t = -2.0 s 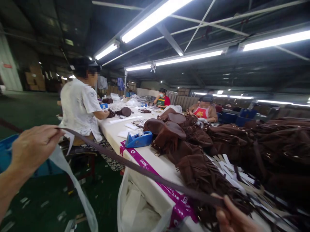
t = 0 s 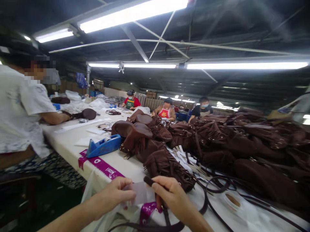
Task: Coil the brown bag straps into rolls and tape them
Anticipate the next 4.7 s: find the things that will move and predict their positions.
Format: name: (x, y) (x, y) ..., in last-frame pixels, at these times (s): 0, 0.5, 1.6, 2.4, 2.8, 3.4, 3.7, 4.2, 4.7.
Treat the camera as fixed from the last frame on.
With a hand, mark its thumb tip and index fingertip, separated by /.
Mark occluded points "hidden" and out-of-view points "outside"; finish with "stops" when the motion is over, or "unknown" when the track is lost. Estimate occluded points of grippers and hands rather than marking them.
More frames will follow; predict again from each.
brown leather bag strap: (167, 224) (160, 199) (161, 223) (161, 221) (160, 221) (138, 201) (119, 217) (91, 228) (60, 184)
long translucent plastic sleeve: (136, 193) (102, 220) (120, 212) (125, 212) (126, 213) outside outside outside outside
left hand: (137, 195)/(134, 197) (134, 188)/(132, 186) (139, 198)/(134, 197) (142, 200)/(133, 207) (140, 203)/(134, 208) (116, 203)/(113, 211) (114, 205)/(110, 213) (73, 201)/(75, 207) (66, 172)/(61, 184)
right hand: (150, 185)/(147, 194) (155, 178)/(154, 181) (156, 183)/(164, 198) (156, 191)/(162, 209) (155, 198)/(162, 215) (146, 196)/(156, 204) (120, 201)/(126, 202) (75, 210)/(93, 210) (61, 177)/(91, 175)

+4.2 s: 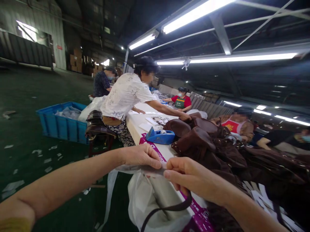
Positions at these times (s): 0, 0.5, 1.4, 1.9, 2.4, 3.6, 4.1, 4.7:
brown leather bag strap: (177, 197) (165, 151) (191, 146) (204, 157) (214, 167) (206, 202) (204, 197) (201, 203)
long translucent plastic sleeve: (116, 173) (121, 164) (143, 164) (149, 169) (162, 170) (192, 195) (191, 213) (193, 216)
left hand: (164, 167)/(159, 171) (172, 145)/(163, 151) (207, 141)/(193, 147) (204, 150)/(193, 155) (208, 158)/(203, 165) (204, 189)/(200, 195) (205, 203)/(200, 207) (202, 205)/(199, 212)
right hand: (165, 174)/(175, 184) (171, 147)/(184, 156) (200, 150)/(216, 167) (208, 161)/(217, 171) (220, 180)/(232, 193) (212, 208)/(210, 214) (205, 208)/(208, 215) (205, 210)/(204, 209)

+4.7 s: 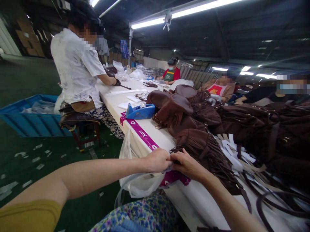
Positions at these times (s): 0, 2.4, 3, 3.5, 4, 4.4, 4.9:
brown leather bag strap: (170, 162) outside outside (252, 219) (188, 141) (187, 140) (179, 134)
long translucent plastic sleeve: (162, 174) outside outside (252, 219) (188, 141) (187, 140) (179, 134)
left hand: (171, 164)/(168, 170) (287, 180)/(285, 187) (207, 138)/(195, 134) (205, 141)/(208, 137) (256, 226)/(253, 222) (237, 218)/(240, 225) (233, 209)/(230, 206)
right hand: (174, 167)/(173, 167) outside outside outside (191, 189)/(193, 193) outside (256, 230)/outside

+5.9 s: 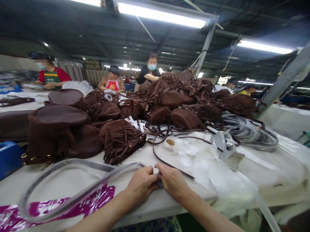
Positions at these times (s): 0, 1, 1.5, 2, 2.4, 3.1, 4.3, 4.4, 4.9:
brown leather bag strap: (104, 180) (104, 179) (105, 177) (102, 183) (104, 196) (105, 192) (110, 191) (111, 189) (119, 184)
long translucent plastic sleeve: (104, 180) (104, 179) (105, 177) (102, 183) (104, 196) (105, 192) (110, 191) (111, 189) (119, 184)
left hand: (157, 186)/(156, 185) (158, 181)/(163, 171) (157, 181)/(159, 181) (152, 187)/(161, 187) (162, 197)/(165, 188) (163, 191)/(163, 187) (167, 189)/(166, 190) (166, 188)/(166, 190) (166, 183)/(169, 185)
right hand: (162, 174)/(156, 171) (165, 181)/(160, 184) (165, 183)/(162, 180) (170, 193)/(156, 177) (173, 194)/(162, 169) (171, 187)/(166, 188) (175, 190)/(175, 192) (176, 190)/(175, 191) (173, 188)/(173, 190)

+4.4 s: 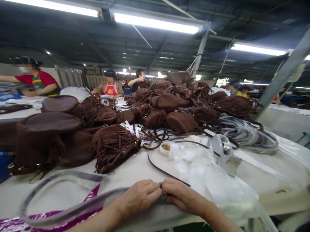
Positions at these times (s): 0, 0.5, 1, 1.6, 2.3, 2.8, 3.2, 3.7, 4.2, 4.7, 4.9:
brown leather bag strap: (99, 201) (108, 195) (109, 194) (107, 202) (96, 205) (99, 212) (98, 206) (104, 218) (100, 197) (99, 201) (101, 221)
long translucent plastic sleeve: (99, 201) (108, 195) (109, 194) (107, 202) (96, 205) (99, 212) (98, 206) (104, 218) (100, 197) (99, 201) (101, 221)
left hand: (158, 198)/(159, 200) (159, 193)/(161, 195) (159, 190)/(166, 196) (159, 195)/(160, 200) (155, 193)/(162, 196) (157, 188)/(159, 192) (154, 196)/(157, 195) (157, 196)/(162, 193) (151, 191)/(155, 192) (156, 192)/(158, 193) (159, 200)/(161, 197)
right hand: (169, 200)/(168, 202) (166, 198)/(166, 201) (166, 198)/(166, 202) (167, 197)/(166, 200) (163, 198)/(165, 200) (166, 191)/(161, 192) (166, 199)/(157, 188) (168, 196)/(157, 175) (168, 197)/(154, 182) (169, 199)/(156, 184) (167, 205)/(158, 188)

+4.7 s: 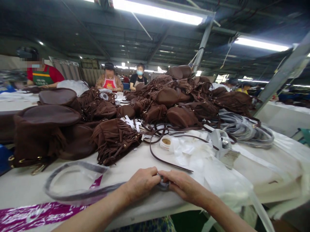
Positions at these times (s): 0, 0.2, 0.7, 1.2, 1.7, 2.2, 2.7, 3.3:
brown leather bag strap: (102, 192) (104, 210) (104, 201) (103, 193) (104, 192) (104, 191) (104, 197) (102, 196)
long translucent plastic sleeve: (102, 192) (104, 210) (104, 201) (103, 193) (104, 192) (104, 191) (104, 197) (102, 196)
left hand: (157, 183)/(159, 183) (160, 190)/(162, 187) (158, 185)/(160, 184) (157, 183)/(159, 184) (156, 184)/(156, 185) (158, 185)/(159, 184) (164, 188)/(164, 182) (160, 190)/(160, 187)
right hand: (170, 189)/(157, 176) (168, 195)/(159, 179) (169, 189)/(158, 174) (170, 188)/(157, 172) (171, 190)/(159, 176) (167, 190)/(169, 193) (167, 191)/(166, 192) (167, 190)/(168, 194)

